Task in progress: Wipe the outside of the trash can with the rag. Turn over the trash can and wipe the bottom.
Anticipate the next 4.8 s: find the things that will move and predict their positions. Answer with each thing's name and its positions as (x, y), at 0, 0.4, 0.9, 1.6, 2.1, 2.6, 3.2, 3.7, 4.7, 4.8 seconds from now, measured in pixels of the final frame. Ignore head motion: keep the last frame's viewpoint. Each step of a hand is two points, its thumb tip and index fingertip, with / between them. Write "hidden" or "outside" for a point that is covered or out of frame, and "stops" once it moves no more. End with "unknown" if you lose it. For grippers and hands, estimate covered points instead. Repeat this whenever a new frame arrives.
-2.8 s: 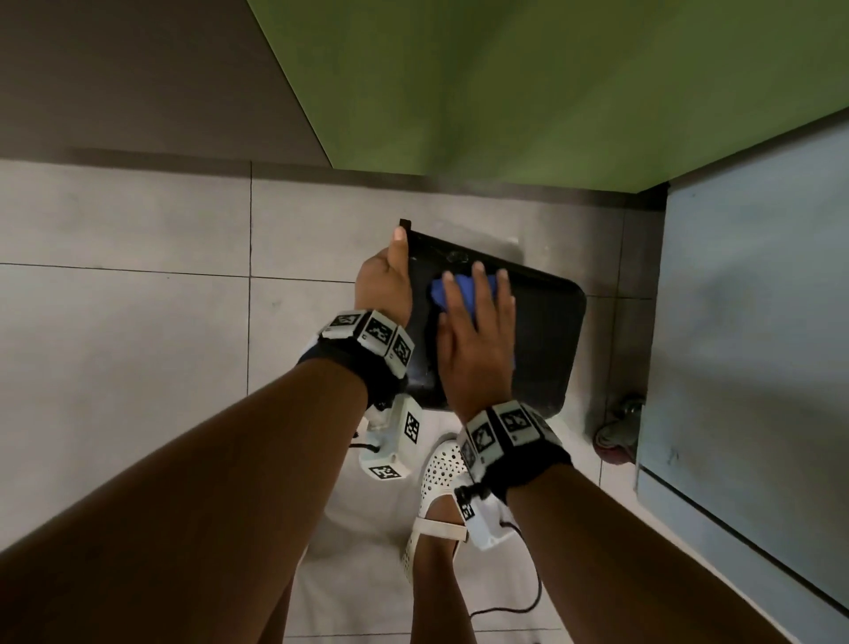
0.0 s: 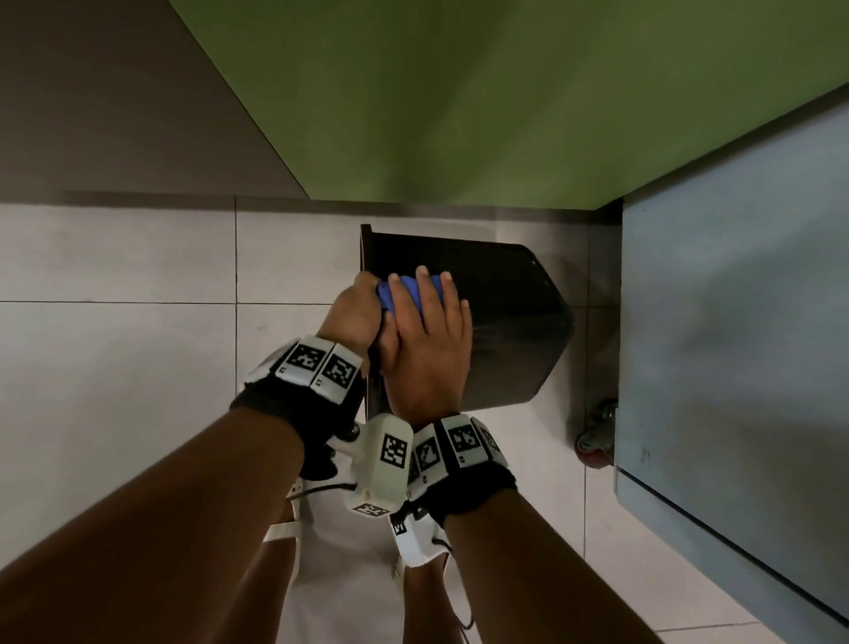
black plastic trash can: (464, 321) (449, 324) (460, 329) (449, 342) (438, 329) (438, 323) (438, 329) (440, 331) (407, 310) (397, 303)
blue rag: (410, 292) (515, 294) (428, 314) (531, 320) (464, 316) (413, 241) (532, 297) (400, 342) (560, 342) (573, 354)
left hand: (378, 283)/(388, 292) (373, 270)/(386, 294) (368, 297)/(402, 314) (372, 336)/(379, 320) (354, 270)/(371, 294) (350, 276)/(372, 301) (349, 278)/(370, 308) (349, 278)/(369, 307) (305, 267)/(335, 309) (284, 261)/(315, 298)
right hand: (383, 319)/(396, 282) (512, 295)/(514, 276) (412, 326)/(413, 297) (530, 320)/(551, 293) (436, 327)/(455, 293) (404, 244)/(411, 223) (522, 303)/(543, 280) (373, 371)/(385, 327) (569, 324)/(561, 320) (582, 332)/(569, 332)

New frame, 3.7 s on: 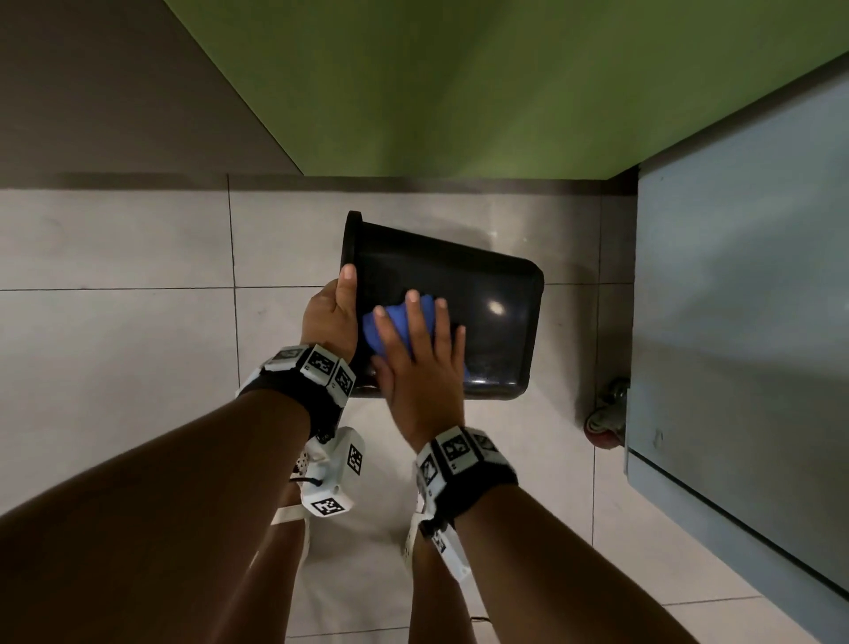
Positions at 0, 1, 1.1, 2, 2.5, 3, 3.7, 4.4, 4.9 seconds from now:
black plastic trash can: (442, 313) (407, 292) (397, 284) (455, 307) (449, 306) (439, 307) (441, 309) (446, 306) (448, 307)
blue rag: (401, 325) (569, 323) (582, 335) (574, 396) (545, 361) (549, 301) (382, 222) (427, 220) (516, 236)
left hand: (344, 259)/(367, 290) (297, 248)/(331, 292) (275, 243)/(311, 282) (350, 282)/(335, 271) (362, 280)/(404, 313) (338, 272)/(375, 270) (361, 271)/(354, 243) (367, 268)/(359, 234) (368, 266)/(358, 232)
right hand: (373, 356)/(384, 310) (579, 303)/(569, 299) (592, 312)/(579, 311) (585, 341)/(569, 332) (534, 339)/(533, 322) (523, 295)/(550, 269) (375, 242)/(371, 210) (417, 250)/(407, 207) (487, 253)/(506, 206)

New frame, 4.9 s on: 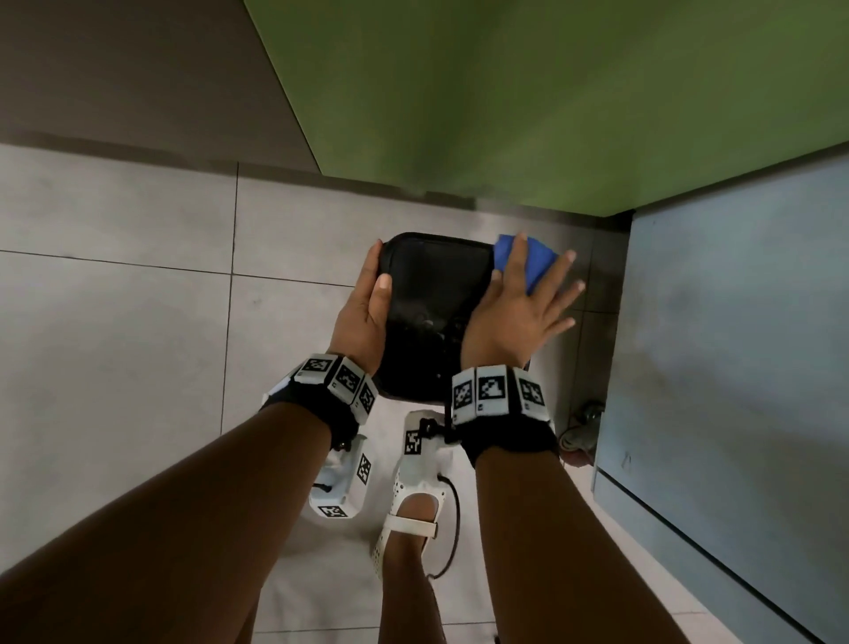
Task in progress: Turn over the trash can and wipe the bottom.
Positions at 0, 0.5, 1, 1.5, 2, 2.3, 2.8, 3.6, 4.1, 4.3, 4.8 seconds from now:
black plastic trash can: (454, 320) (448, 331) (455, 329) (456, 323) (455, 325) (456, 325) (429, 330) (445, 327) (438, 329) (445, 327) (443, 318)
blue rag: (525, 262) (445, 248) (466, 256) (463, 246) (511, 288) (496, 277) (460, 240) (501, 289) (466, 227) (514, 296) (495, 241)
left hand: (383, 273)/(375, 238) (369, 305)/(356, 297) (410, 268)/(409, 242) (413, 267)/(420, 231) (411, 267)/(417, 233) (409, 266)/(409, 228) (370, 339)/(361, 323) (428, 243)/(426, 227) (428, 246)/(435, 229) (429, 244)/(431, 229) (377, 295)/(371, 280)
right hand: (496, 274)/(519, 233) (446, 268)/(445, 212) (463, 272)/(476, 232) (433, 247)/(441, 220) (485, 273)/(503, 249) (474, 278)/(494, 243) (459, 239)/(466, 205) (505, 291)/(524, 261) (451, 218)/(476, 194) (508, 295)/(537, 284) (493, 245)/(502, 219)

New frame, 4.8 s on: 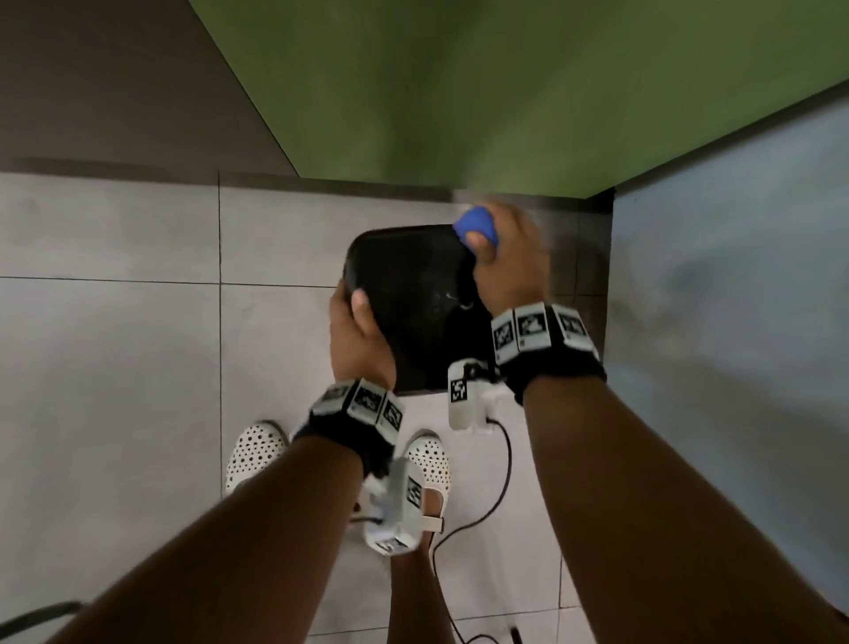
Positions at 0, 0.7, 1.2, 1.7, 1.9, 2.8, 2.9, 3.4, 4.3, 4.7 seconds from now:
black plastic trash can: (428, 308) (435, 305) (450, 299) (449, 289) (444, 293) (445, 294) (445, 293) (442, 286) (441, 288) (426, 308)
blue rag: (475, 227) (481, 229) (517, 257) (459, 325) (472, 246) (462, 285) (462, 271) (512, 245) (517, 246) (486, 231)
left hand: (360, 289)/(354, 275) (420, 221)/(413, 222) (397, 238)/(397, 228) (386, 239)/(390, 229) (384, 241)/(387, 229) (380, 238)/(390, 229) (380, 241)/(389, 229) (377, 237)/(379, 223) (365, 251)/(369, 239) (348, 276)/(387, 294)
right hand: (472, 231)/(480, 204) (476, 234)/(492, 205) (508, 251)/(529, 238) (419, 339)/(424, 298) (438, 255)/(446, 213) (425, 293)/(433, 259) (424, 273)/(436, 237) (499, 252)/(523, 218) (505, 248)/(541, 223) (490, 227)/(498, 205)

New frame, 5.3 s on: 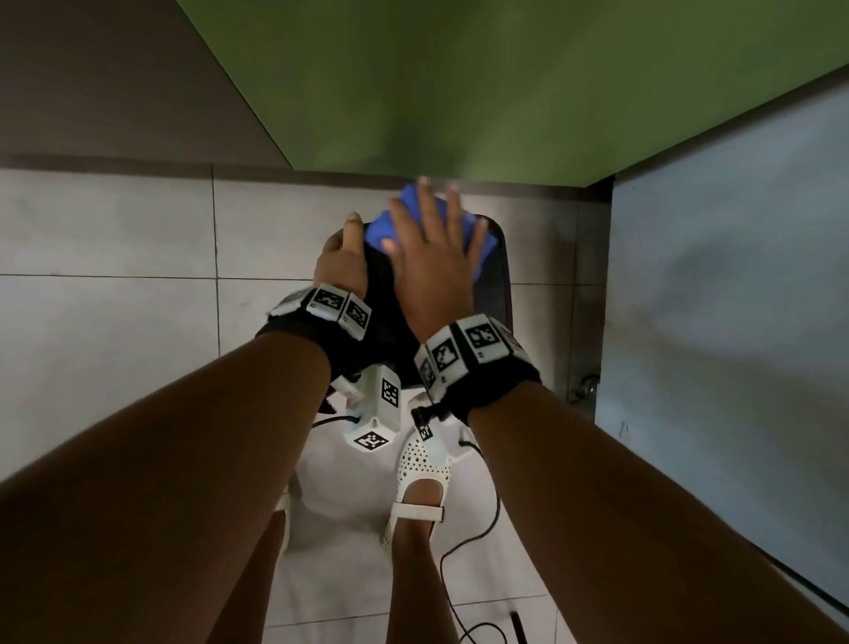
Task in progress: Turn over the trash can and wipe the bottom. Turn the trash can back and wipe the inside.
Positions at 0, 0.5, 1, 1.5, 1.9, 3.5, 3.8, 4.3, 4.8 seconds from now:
black plastic trash can: (430, 300) (430, 299) (430, 298) (421, 301) (427, 325) (434, 322) (434, 329) stops
blue rag: (427, 226) (496, 250) (514, 294) (513, 280) (522, 302) (523, 418) (582, 264) (400, 229) (401, 231)
left hand: (353, 220)/(353, 228) (350, 212)/(355, 231) (357, 205)/(368, 242) (350, 218)/(358, 282) (371, 248)/(381, 298) (331, 362)/(335, 341) (339, 222)/(350, 227) (352, 219)/(366, 246) (353, 225)/(362, 237)
right hand: (390, 235)/(396, 192) (495, 251)/(527, 227) (508, 280)/(489, 321) (515, 257)/(525, 256) (490, 239)/(507, 290) (514, 387)/(503, 358) (570, 290)/(580, 224) (382, 264)/(380, 175) (382, 245)/(389, 201)

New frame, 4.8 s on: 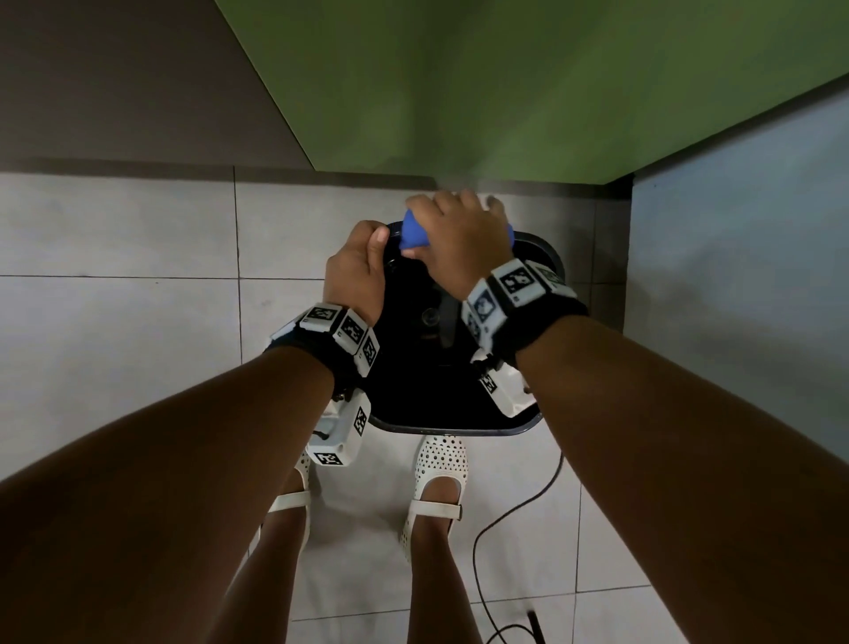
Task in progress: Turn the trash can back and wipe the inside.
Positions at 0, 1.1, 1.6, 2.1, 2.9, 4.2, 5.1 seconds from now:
black plastic trash can: (454, 332) (458, 333) (471, 342) (458, 360) (466, 359) (451, 352) (453, 365)
blue rag: (424, 231) (523, 259) (515, 238) (464, 238) (516, 265) (489, 249) (490, 256)
left hand: (379, 225)/(386, 237) (383, 227)/(387, 237) (384, 253)/(389, 263) (429, 258)/(425, 244) (438, 266)/(438, 265) (478, 226)/(460, 241) (464, 255)/(465, 260)
right hand: (406, 245)/(412, 201) (488, 221)/(494, 243) (492, 227)/(517, 215) (455, 227)/(483, 200) (508, 257)/(521, 226) (489, 230)/(495, 227) (489, 242)/(499, 233)

